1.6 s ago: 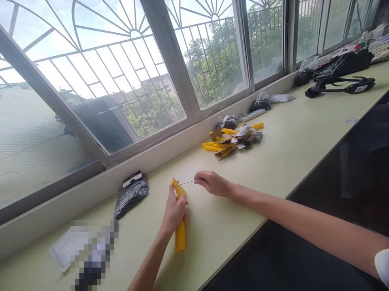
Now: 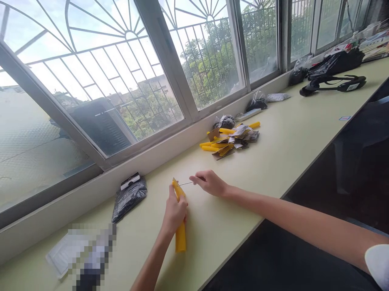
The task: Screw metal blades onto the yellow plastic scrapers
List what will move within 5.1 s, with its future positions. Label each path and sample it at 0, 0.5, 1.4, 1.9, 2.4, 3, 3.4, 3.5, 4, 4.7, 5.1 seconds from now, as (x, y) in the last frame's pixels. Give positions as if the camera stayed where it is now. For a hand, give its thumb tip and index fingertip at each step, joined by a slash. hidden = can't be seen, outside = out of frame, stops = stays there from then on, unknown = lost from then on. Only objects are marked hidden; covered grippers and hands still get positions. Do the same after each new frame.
yellow plastic scraper: (181, 220) (181, 220) (183, 219) (182, 220) (169, 209) (169, 193) (170, 192) (170, 192) (169, 191) (157, 194) (150, 216)
left hand: (184, 196)/(179, 185) (184, 196)/(180, 185) (184, 193)/(176, 186) (183, 194)/(177, 186) (172, 193)/(170, 188) (171, 195)/(171, 195) (173, 195)/(173, 195) (173, 195)/(173, 195) (172, 195)/(171, 194) (160, 199)/(158, 196) (178, 194)/(176, 188)
right hand: (190, 180)/(195, 185) (189, 181)/(195, 185) (189, 178)/(196, 187) (191, 181)/(198, 186) (196, 185)/(198, 186) (191, 186)/(188, 188) (191, 186)/(185, 187) (191, 186)/(185, 187) (191, 184)/(186, 186) (192, 186)/(190, 190) (191, 186)/(190, 190)

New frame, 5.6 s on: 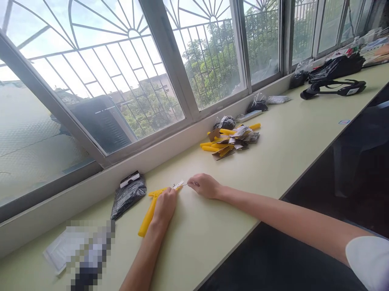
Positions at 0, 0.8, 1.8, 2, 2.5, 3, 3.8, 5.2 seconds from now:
small screwdriver: (191, 184) (190, 187) (207, 162) (227, 155) (219, 155) (221, 156) (224, 156) (208, 155)
yellow clamp plate: (176, 188) (173, 190) (167, 192) stops
left hand: (174, 192)/(175, 197) (167, 191)/(167, 190) (191, 189)/(193, 185) (191, 190)/(194, 186) (191, 191)/(195, 188) (191, 192)/(196, 189) (191, 192)/(196, 189) (163, 197)/(152, 200)
right hand: (190, 185)/(189, 189) (192, 187)/(190, 190) (212, 163)/(212, 166) (228, 156)/(226, 157) (222, 155)/(222, 156) (223, 156)/(225, 156) (225, 157)/(228, 157) (209, 158)/(209, 159)

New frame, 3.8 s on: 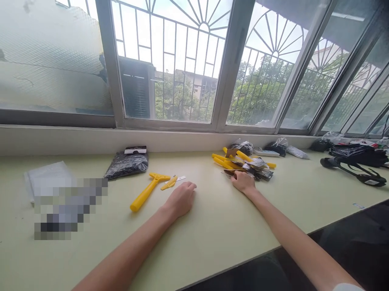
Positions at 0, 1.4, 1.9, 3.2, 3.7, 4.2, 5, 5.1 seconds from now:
small screwdriver: (232, 175) (218, 167) (213, 171) (182, 162) (235, 171) (229, 178) (216, 194) (215, 193)
yellow plastic scraper: hidden hidden hidden hidden hidden (238, 172) (204, 183) (204, 184)
cardboard packaging sleeve: (238, 171) (238, 171) (238, 171) (238, 171) (235, 169) (230, 172) (189, 170) (159, 154)
left hand: (193, 192)/(198, 192) (163, 182)/(151, 179) (169, 184)/(154, 179) (187, 186)/(188, 191) (195, 191)/(196, 189) (194, 190)/(196, 187) (175, 173)/(175, 177) (153, 157)/(146, 155)
right hand: (233, 177)/(234, 178) (218, 170)/(217, 170) (214, 174)/(214, 176) (185, 168)/(181, 167) (232, 173)/(237, 174) (228, 174)/(231, 173) (216, 198)/(221, 196) (217, 197)/(221, 195)

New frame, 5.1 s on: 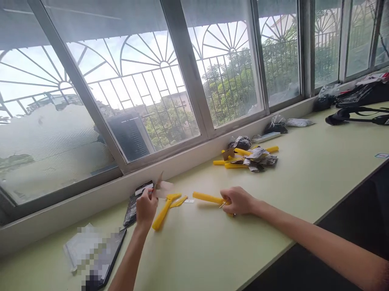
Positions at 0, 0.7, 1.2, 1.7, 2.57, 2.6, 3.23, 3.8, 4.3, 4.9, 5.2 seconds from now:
small screwdriver: (224, 203) (220, 178) (220, 186) (204, 188) (204, 201) (204, 201) (204, 200) (203, 207) (203, 206) (202, 205) (200, 205)
yellow plastic scraper: (210, 198) (217, 210) (198, 238) (196, 222) (183, 231) stops
cardboard packaging sleeve: (160, 187) (154, 206) stops
left hand: (158, 191)/(152, 190) (221, 213)/(216, 207) (205, 214)/(199, 208) (203, 223)/(198, 221) (193, 209)/(190, 206) (193, 209)/(190, 206) (192, 210)/(190, 207) (192, 211)/(189, 211) stops
right hand: (227, 206)/(229, 203) (221, 182)/(216, 184) (220, 184)/(220, 189) (208, 176)/(206, 186) (205, 195)/(205, 199) (205, 195)/(205, 199) (204, 200)/(205, 202) (205, 209)/(210, 211) (205, 204)/(209, 213) (203, 205)/(210, 212) (201, 207)/(205, 209)

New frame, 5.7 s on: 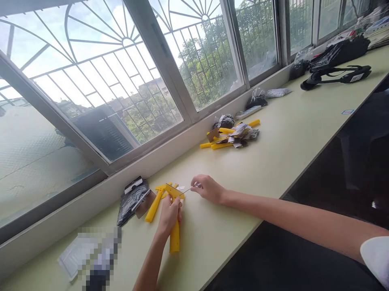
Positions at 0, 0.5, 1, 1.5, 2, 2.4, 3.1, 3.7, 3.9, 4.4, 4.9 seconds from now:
yellow plastic scraper: (176, 220) (177, 219) (177, 220) (177, 219) (178, 219) (178, 219) (177, 219) (174, 220) (166, 215) (164, 215) (175, 223)
left hand: (182, 196)/(179, 198) (182, 196)/(180, 197) (182, 196)/(180, 197) (182, 196)/(180, 196) (182, 197)/(181, 195) (182, 196)/(181, 194) (181, 197)/(180, 195) (178, 199)/(178, 199) (173, 203)/(173, 201) (167, 196)/(165, 191) (185, 199)/(177, 189)

